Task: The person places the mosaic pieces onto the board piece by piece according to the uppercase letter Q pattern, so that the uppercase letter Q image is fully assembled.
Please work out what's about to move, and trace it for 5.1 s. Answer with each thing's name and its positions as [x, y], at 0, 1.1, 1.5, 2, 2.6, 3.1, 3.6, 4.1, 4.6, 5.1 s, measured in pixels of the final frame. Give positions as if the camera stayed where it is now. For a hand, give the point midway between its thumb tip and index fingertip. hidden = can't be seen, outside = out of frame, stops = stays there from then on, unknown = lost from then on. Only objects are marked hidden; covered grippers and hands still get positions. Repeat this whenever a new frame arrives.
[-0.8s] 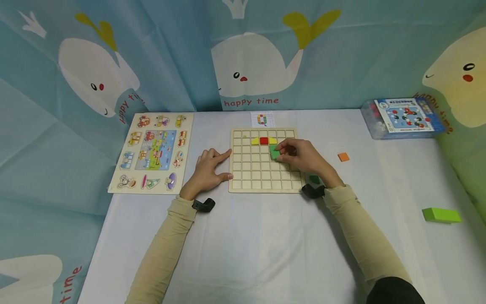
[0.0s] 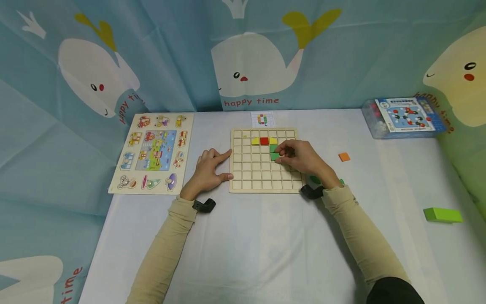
right hand: [287, 158] [287, 158] [287, 158] [293, 154] [338, 151] [357, 155] [356, 157] [356, 158] [355, 156] [349, 156]

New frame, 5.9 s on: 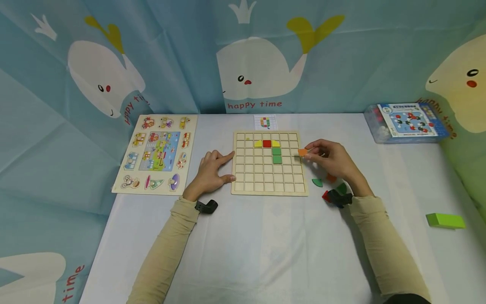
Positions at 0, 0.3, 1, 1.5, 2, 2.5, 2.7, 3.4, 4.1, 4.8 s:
orange square tile: [303, 152] [289, 152] [272, 147] [263, 150] [259, 151] stops
right hand: [316, 153] [301, 152] [284, 147] [274, 149] [271, 151] [271, 152] [270, 152] [288, 153] [335, 163] [344, 177]

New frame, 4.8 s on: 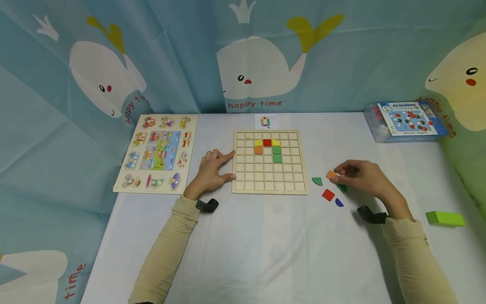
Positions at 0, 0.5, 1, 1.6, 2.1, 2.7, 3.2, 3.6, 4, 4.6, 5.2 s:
orange square tile: [332, 176] [332, 173] [335, 169] [331, 166] [319, 162] [303, 156] [283, 154] [269, 157] [264, 159] [260, 158] [258, 158]
right hand: [344, 176] [345, 176] [348, 170] [343, 167] [332, 161] [315, 156] [294, 153] [281, 155] [275, 158] [272, 158] [271, 158]

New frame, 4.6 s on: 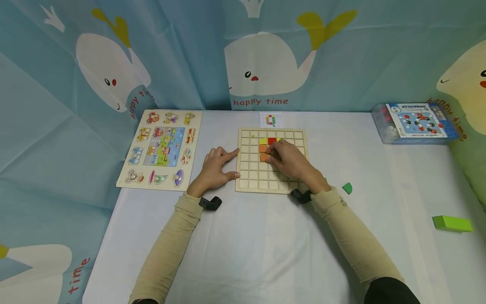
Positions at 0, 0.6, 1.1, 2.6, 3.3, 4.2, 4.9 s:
green quarter-circle tile: hidden hidden hidden [322, 181] [322, 175] [316, 163] [297, 159]
right hand: [277, 157] [276, 157] [279, 159] [336, 184] [336, 179] [330, 166] [310, 160]

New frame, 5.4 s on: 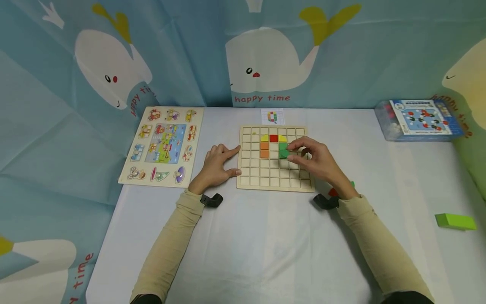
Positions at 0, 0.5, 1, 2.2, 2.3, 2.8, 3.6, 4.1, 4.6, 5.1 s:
green quarter-circle tile: [286, 153] [273, 153] [266, 159] stops
right hand: [298, 155] [285, 155] [278, 161] [277, 165] [276, 165] [286, 165] [362, 181] [364, 187] [349, 192] [347, 194]

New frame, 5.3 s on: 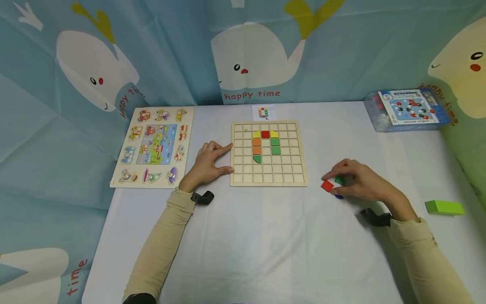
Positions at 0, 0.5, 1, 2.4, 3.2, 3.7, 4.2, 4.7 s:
red square tile: [327, 186] [323, 179] [322, 179] [308, 163] [288, 156] [278, 154] [272, 156] [268, 159]
right hand: [338, 187] [336, 182] [334, 179] [323, 165] [302, 157] [292, 155] [286, 157] [281, 159]

